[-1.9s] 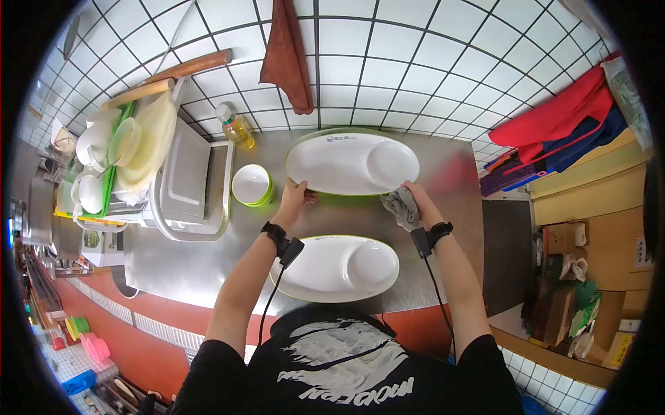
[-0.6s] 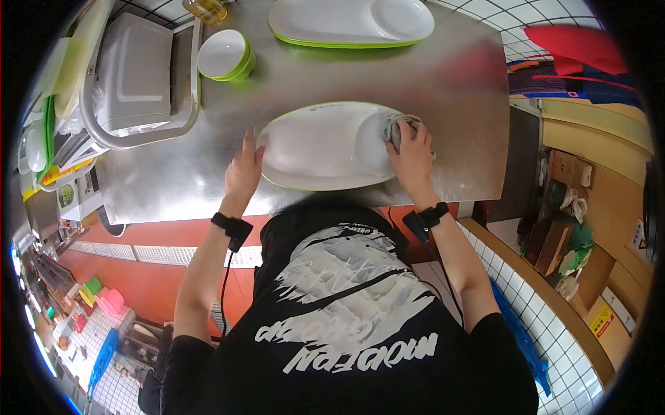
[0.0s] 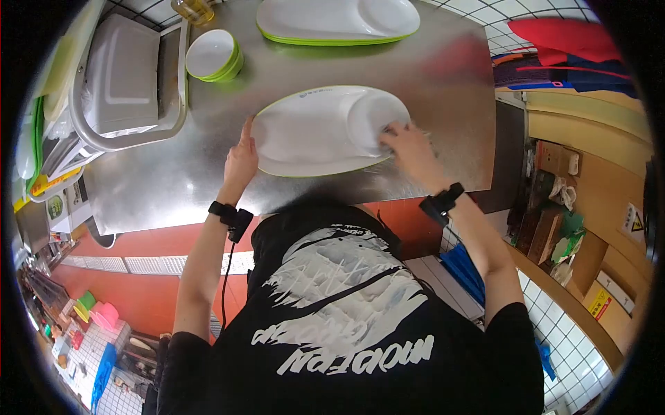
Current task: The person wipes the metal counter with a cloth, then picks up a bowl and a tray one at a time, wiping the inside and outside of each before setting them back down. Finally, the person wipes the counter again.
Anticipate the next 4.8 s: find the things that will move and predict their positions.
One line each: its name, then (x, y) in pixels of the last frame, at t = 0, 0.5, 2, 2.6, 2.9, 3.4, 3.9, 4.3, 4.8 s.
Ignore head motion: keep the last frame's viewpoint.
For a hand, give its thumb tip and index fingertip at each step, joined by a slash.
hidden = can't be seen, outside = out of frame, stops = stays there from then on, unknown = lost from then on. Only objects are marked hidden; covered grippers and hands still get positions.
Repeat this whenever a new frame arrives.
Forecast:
white and green oval tray: (330, 131) (334, 127) (345, 133) (344, 126) (343, 123) (345, 122) (345, 126) stops
gray cloth: (390, 138) (387, 105) (362, 162) (357, 151) (387, 143) (298, 159) (322, 158) (286, 153) (276, 144)
left hand: (252, 140)/(248, 115) (256, 135)/(254, 110) (268, 145)/(269, 117) (266, 143)/(266, 116) (267, 142)/(267, 117) (269, 142)/(269, 115) (270, 144)/(270, 119) (263, 149)/(267, 126) (266, 160)/(262, 138)
right hand: (396, 151)/(381, 136) (396, 118)/(384, 107) (371, 175)/(356, 163) (368, 160)/(351, 152) (395, 158)/(377, 147) (312, 178)/(293, 157) (333, 174)/(315, 156) (294, 167)/(279, 149) (288, 162)/(271, 143)

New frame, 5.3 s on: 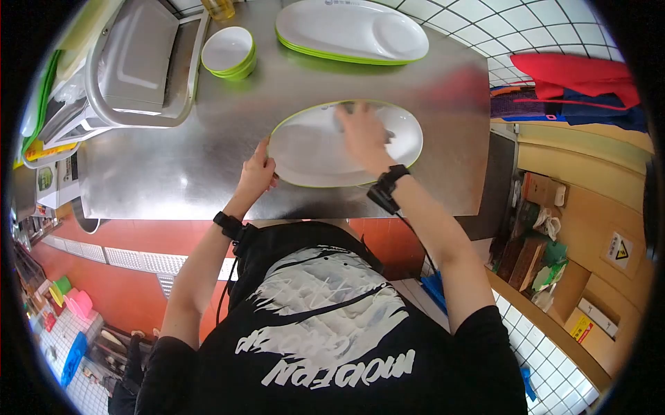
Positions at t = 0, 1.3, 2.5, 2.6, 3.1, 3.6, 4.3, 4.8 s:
white and green oval tray: (344, 144) (352, 135) (366, 116) (367, 119) (336, 97) (382, 119) (372, 127) (384, 78)
gray cloth: (351, 116) (436, 181) (493, 183) (475, 175) (470, 136) (423, 44) (424, 29) (486, 111)
left hand: (271, 160)/(267, 135) (280, 151)/(281, 139) (136, 147)/(185, 101) (148, 114)/(223, 78) (284, 212)/(297, 137) (316, 234)/(332, 180) (282, 228)/(296, 166) (263, 226)/(277, 156)
right hand: (348, 127)/(335, 108) (451, 164)/(434, 158) (514, 144)/(497, 121) (486, 138)/(476, 119) (495, 121)/(476, 100) (420, 75)/(427, 32) (416, 42)/(430, 11) (514, 77)/(496, 51)

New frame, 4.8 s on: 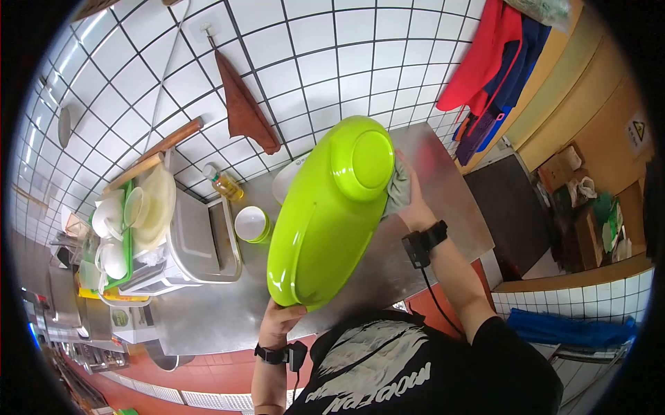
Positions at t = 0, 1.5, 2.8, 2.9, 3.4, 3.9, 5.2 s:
white and green oval tray: (328, 215) (315, 240) (319, 245) (318, 244) (315, 245) (315, 245) (285, 213)
gray cloth: (397, 189) (353, 188) (327, 180) (318, 186) (306, 211) (343, 161) (316, 249)
left hand: (298, 313)/(295, 277) (301, 297)/(300, 264) (296, 300)/(297, 267) (301, 299)/(301, 266) (303, 300)/(301, 267) (281, 304)/(287, 271) (257, 222)/(276, 205)
right hand: (399, 153)/(378, 149) (356, 195)/(354, 183) (332, 187)/(330, 170) (323, 198)/(319, 181) (316, 222)/(308, 210) (331, 145)/(330, 132) (322, 270)/(312, 258)

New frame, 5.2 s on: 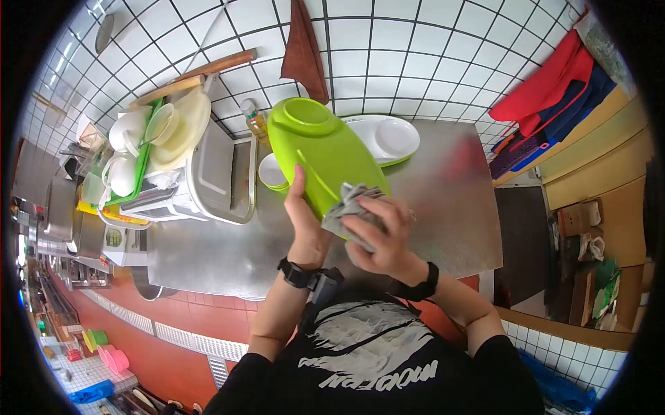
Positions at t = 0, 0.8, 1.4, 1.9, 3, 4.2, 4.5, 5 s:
white and green oval tray: (327, 166) (345, 170) (336, 181) (351, 195) (359, 232) (362, 143) stops
gray cloth: (353, 212) (341, 190) (371, 166) (313, 177) (430, 263) (417, 169) (411, 178) (325, 202)
left hand: (295, 166)/(319, 155) (292, 186)/(333, 176) (269, 191)/(312, 177) (289, 191)/(334, 181) (355, 270)/(375, 255) (321, 156)/(306, 148) (320, 171)/(309, 170) (270, 182)/(266, 172)
right hand: (351, 235)/(347, 219) (341, 198)/(338, 172) (376, 172)/(373, 153) (327, 192)/(313, 174) (434, 250)/(424, 240) (413, 146)/(411, 152) (406, 158)/(403, 166) (314, 186)/(306, 169)

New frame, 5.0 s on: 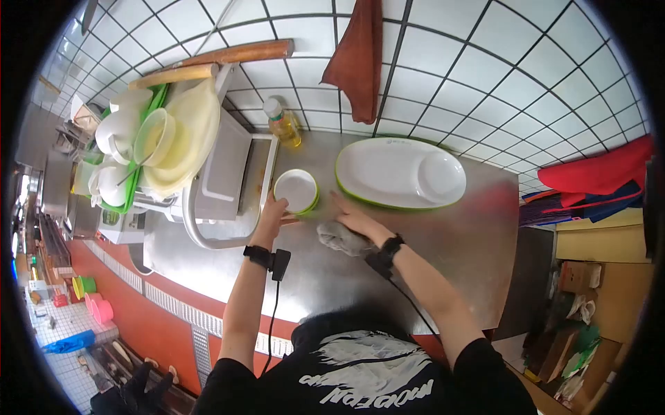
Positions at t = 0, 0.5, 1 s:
gray cloth: (344, 239) (367, 221) (390, 257)
stack of white and green bowls: (296, 192) (341, 165) (362, 153)
left hand: (286, 204)/(284, 187) (325, 176)/(317, 157) (350, 160)/(343, 154)
right hand: (336, 218)/(330, 193) (362, 200)/(362, 169) (386, 260)/(393, 248)

